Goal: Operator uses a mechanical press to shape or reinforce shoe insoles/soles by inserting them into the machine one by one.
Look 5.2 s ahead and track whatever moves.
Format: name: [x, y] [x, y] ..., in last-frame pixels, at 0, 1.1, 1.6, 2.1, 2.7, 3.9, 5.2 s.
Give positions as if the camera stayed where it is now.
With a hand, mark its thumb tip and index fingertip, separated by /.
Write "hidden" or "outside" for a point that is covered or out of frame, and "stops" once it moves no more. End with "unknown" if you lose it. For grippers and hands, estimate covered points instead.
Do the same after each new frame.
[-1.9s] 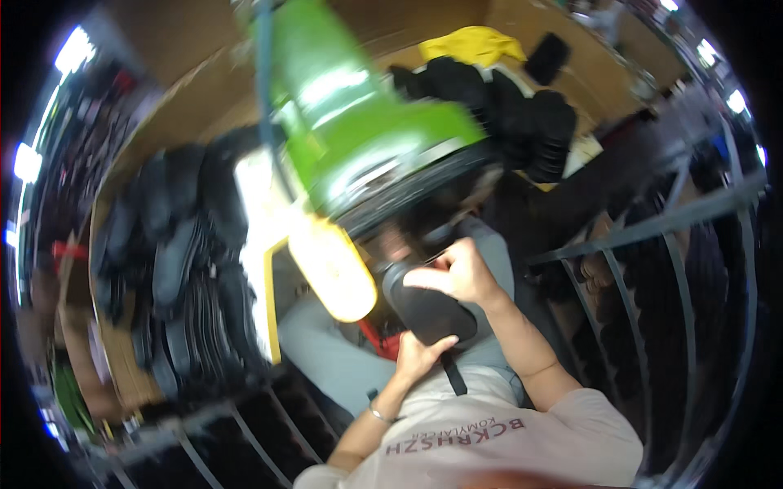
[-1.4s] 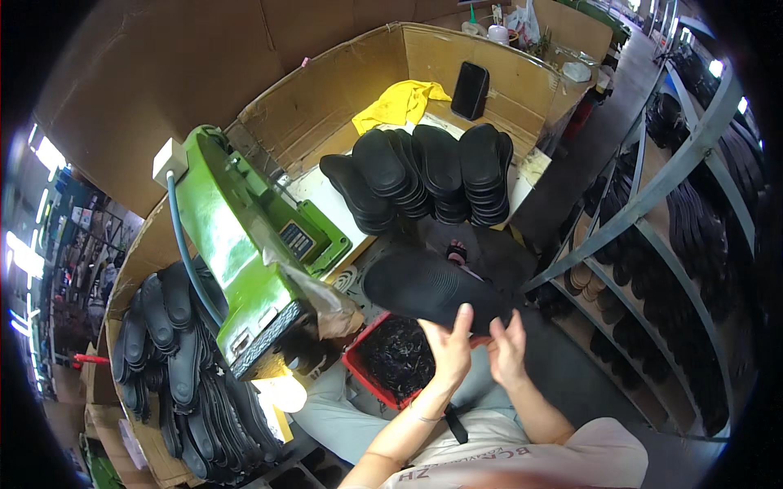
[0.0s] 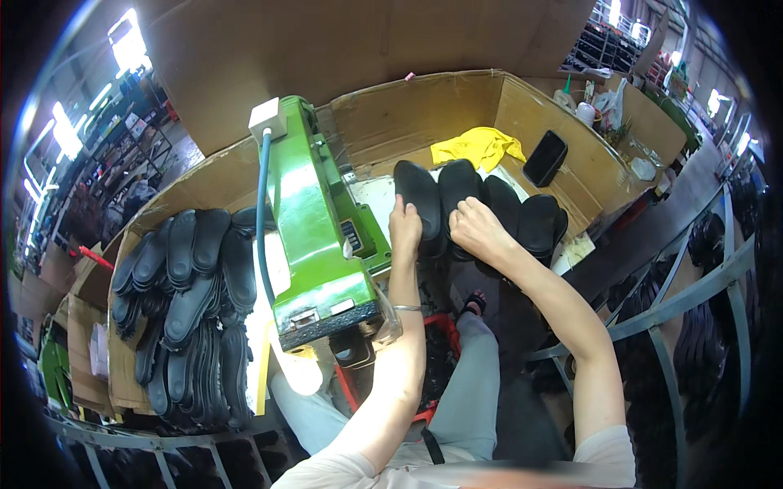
black rubber shoe sole: [181, 248] [181, 248] [181, 248] [181, 248] [176, 252] [428, 383] [399, 407]
left hand: [411, 203]/[398, 193] [435, 306]/[437, 300] [503, 243]/[486, 246] [267, 296]/[231, 295] [203, 268]/[178, 270] [391, 372]/[387, 369] [381, 383]/[373, 368]
right hand: [461, 230]/[464, 225] [540, 298]/[542, 294] [561, 259]/[553, 259] [513, 326]/[513, 321] [424, 355]/[424, 349] [475, 398]/[484, 370] [425, 442]/[427, 426]

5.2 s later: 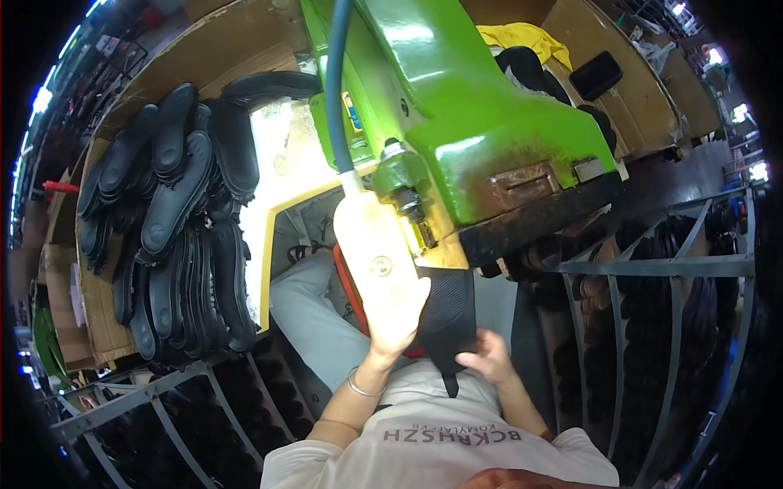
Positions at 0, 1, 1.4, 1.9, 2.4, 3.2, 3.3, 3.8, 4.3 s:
black rubber shoe sole: [445, 315] [493, 283] [437, 284] [463, 282] [381, 314] [659, 182] [639, 177] [613, 158] [616, 159]
left hand: [425, 285]/[415, 266] [431, 281]/[422, 271] [379, 290]/[368, 271] [406, 282]/[397, 266] [332, 326]/[321, 320] [389, 323]/[389, 317] [389, 326]/[390, 321] [512, 179]/[495, 176] [543, 143]/[537, 152]
right hand: [461, 355]/[461, 336] [558, 272]/[557, 252] [519, 234]/[519, 204] [541, 209]/[539, 185] [443, 259]/[447, 232] [658, 225]/[670, 228] [636, 202]/[650, 207] [609, 173]/[627, 188] [600, 156]/[589, 166]

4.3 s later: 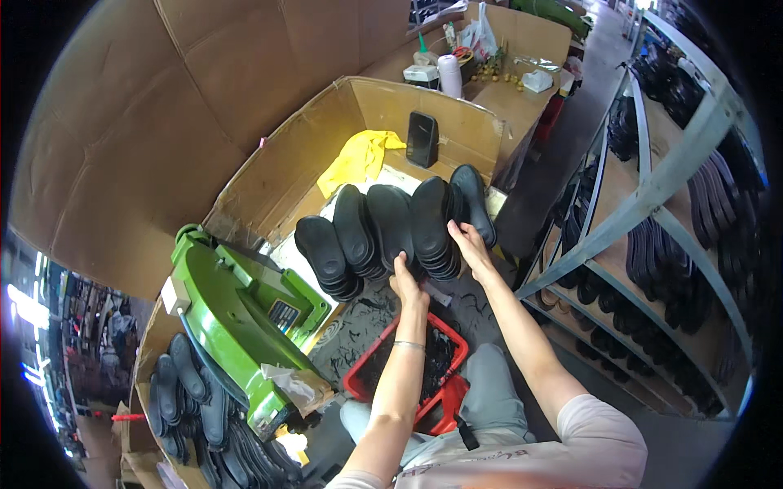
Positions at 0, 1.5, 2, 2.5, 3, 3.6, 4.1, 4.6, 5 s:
black rubber shoe sole: [214, 410] [220, 404] [361, 435] [401, 408] [386, 411] [389, 371] [364, 402] [376, 387] [353, 429]
left hand: [402, 253]/[409, 257] [221, 411]/[201, 414] [339, 452]/[328, 441] [387, 409]/[360, 399] [360, 402]/[357, 400] [364, 398]/[355, 391] [345, 423]/[335, 416] [350, 409]/[338, 404] [328, 447]/[319, 439]
right hand: [450, 224]/[462, 223] [421, 372]/[420, 370] [393, 410]/[381, 392] [437, 419]/[442, 407] [412, 444]/[402, 428] [419, 332]/[413, 315] [386, 352]/[378, 336] [393, 326]/[387, 302] [363, 388]/[356, 368]

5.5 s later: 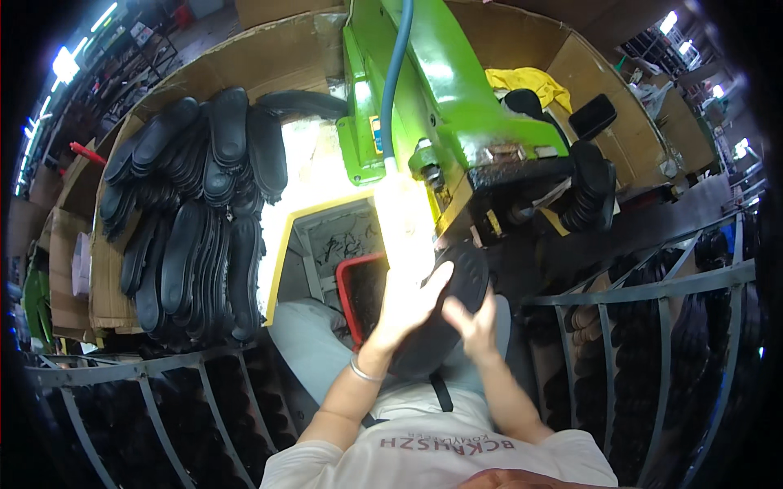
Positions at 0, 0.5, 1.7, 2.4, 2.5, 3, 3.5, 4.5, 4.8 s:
black rubber shoe sole: [440, 312] [479, 309] [469, 310] [478, 289] [472, 286] [445, 299] [471, 303] [476, 300] [466, 303]
left hand: [443, 273]/[439, 273] [441, 290]/[434, 274] [451, 266]/[442, 264] [425, 282]/[408, 270] [417, 285]/[402, 271] [422, 295]/[399, 280] [440, 272]/[423, 275] [443, 260]/[441, 251] [437, 274]/[427, 276]
right hand: [443, 309]/[453, 279] [515, 355]/[513, 333] [455, 363]/[456, 348] [537, 295]/[533, 286] [535, 271]/[529, 266] [478, 313]/[478, 295] [499, 345]/[500, 325] [488, 338]/[482, 324] [490, 339]/[485, 325]

